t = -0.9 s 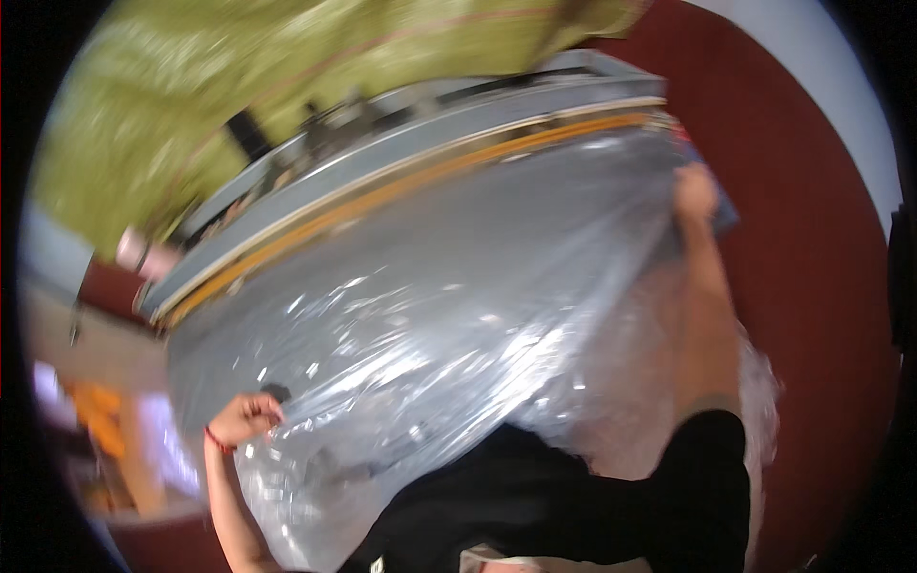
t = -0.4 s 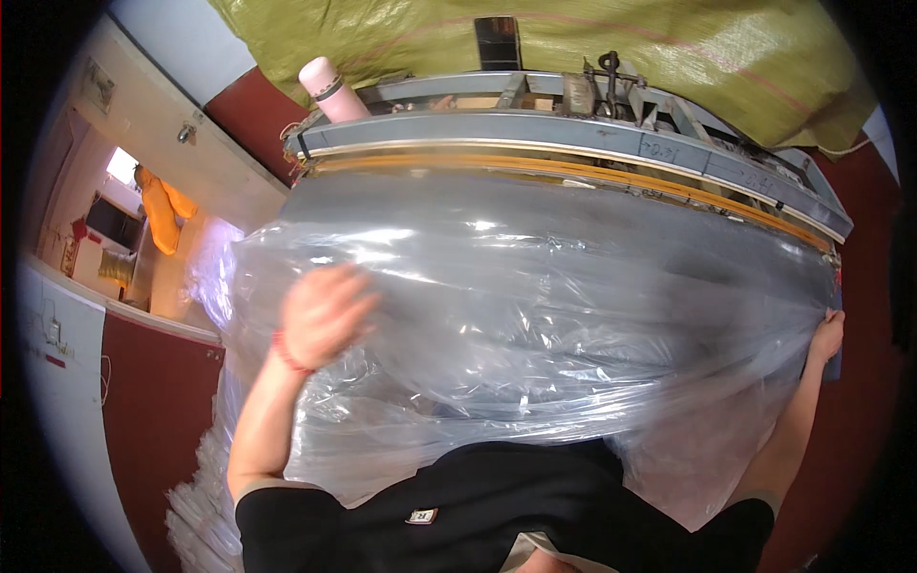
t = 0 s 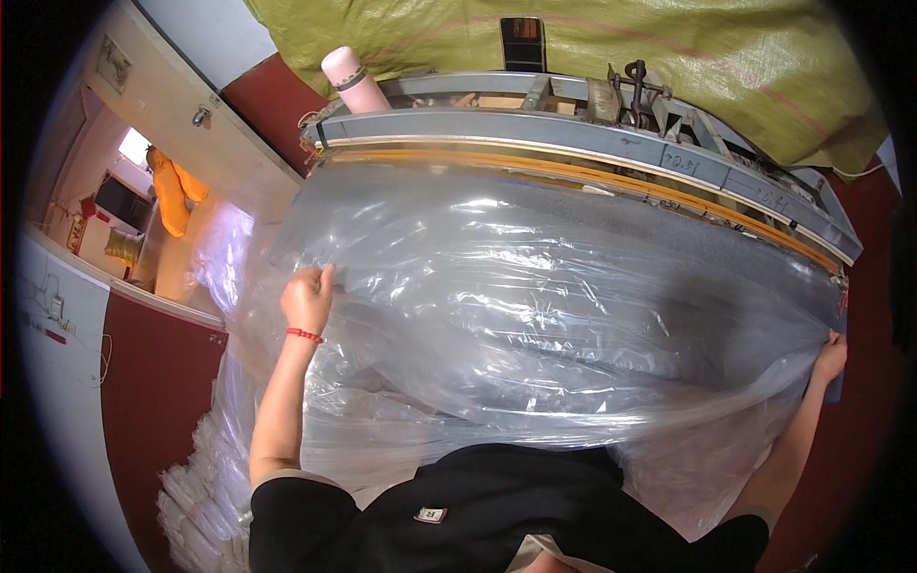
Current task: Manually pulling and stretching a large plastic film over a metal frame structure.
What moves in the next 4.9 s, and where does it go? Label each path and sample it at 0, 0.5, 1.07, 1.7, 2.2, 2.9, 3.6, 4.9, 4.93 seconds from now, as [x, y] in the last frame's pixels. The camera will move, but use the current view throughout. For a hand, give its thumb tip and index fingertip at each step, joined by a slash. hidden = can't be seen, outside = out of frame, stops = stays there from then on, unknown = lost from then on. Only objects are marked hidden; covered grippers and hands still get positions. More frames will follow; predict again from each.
large clear plastic film: [516, 329] [521, 342] [536, 353] [593, 306] [587, 291] [584, 296] [505, 312] [529, 350] [527, 350]
left hand: [336, 269]/[326, 272] [447, 269]/[439, 233] [432, 230]/[429, 222] [366, 165]/[369, 173] [371, 153]/[372, 159] [360, 158]/[360, 159] [337, 213]/[330, 207] [371, 275]/[383, 267] [365, 277]/[376, 266]
right hand: [835, 331]/[836, 337] [853, 338]/[849, 338] [874, 369]/[873, 363] [824, 266]/[822, 268] [818, 251]/[818, 257] [831, 265]/[833, 270] [676, 253]/[681, 261] [821, 338]/[820, 346] [820, 337]/[820, 345]

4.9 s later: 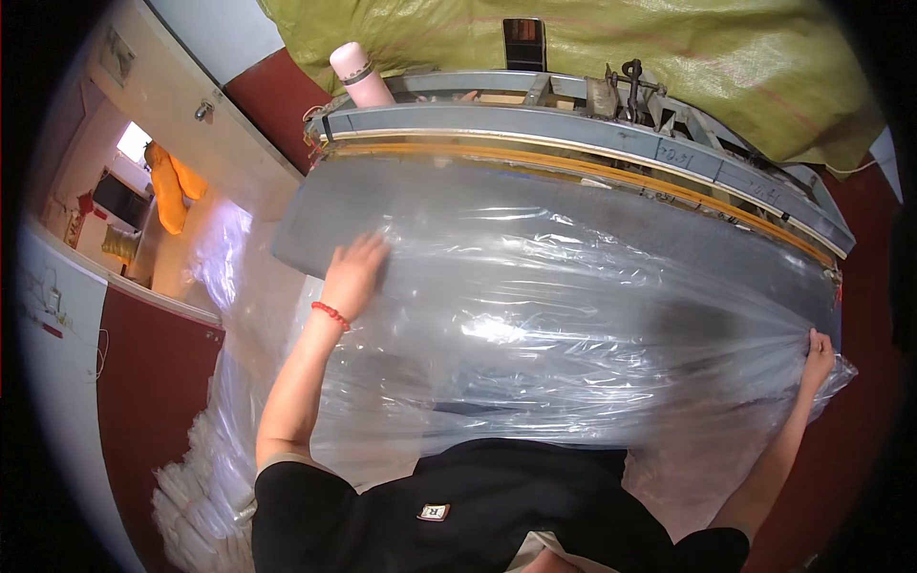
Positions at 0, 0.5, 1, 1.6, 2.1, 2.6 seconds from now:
large clear plastic film: [530, 337] [536, 329] [557, 329] [580, 289] [605, 288] [648, 326]
left hand: [374, 263]/[385, 252] [433, 229]/[429, 210] [422, 181]/[417, 180] [367, 147]/[370, 156] [355, 152]/[366, 152] [312, 215]/[311, 216]
right hand: [817, 333]/[816, 341] [821, 334]/[820, 343] [829, 339]/[825, 344] [803, 244]/[801, 250] [811, 255]/[812, 258] [852, 379]/[860, 393]

